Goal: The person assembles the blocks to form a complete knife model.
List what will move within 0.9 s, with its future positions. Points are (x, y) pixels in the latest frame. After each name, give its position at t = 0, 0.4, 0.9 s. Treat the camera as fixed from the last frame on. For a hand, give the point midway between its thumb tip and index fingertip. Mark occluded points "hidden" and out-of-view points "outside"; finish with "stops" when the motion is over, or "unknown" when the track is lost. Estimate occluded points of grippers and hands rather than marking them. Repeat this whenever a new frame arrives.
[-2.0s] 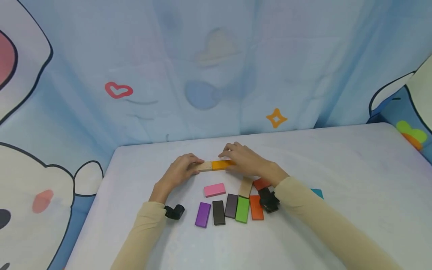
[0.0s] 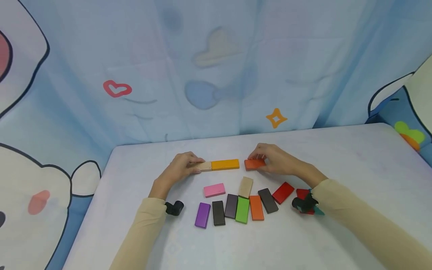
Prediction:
orange block: (255, 164) (248, 162) (245, 162)
right hand: (264, 164) (257, 162) (254, 162)

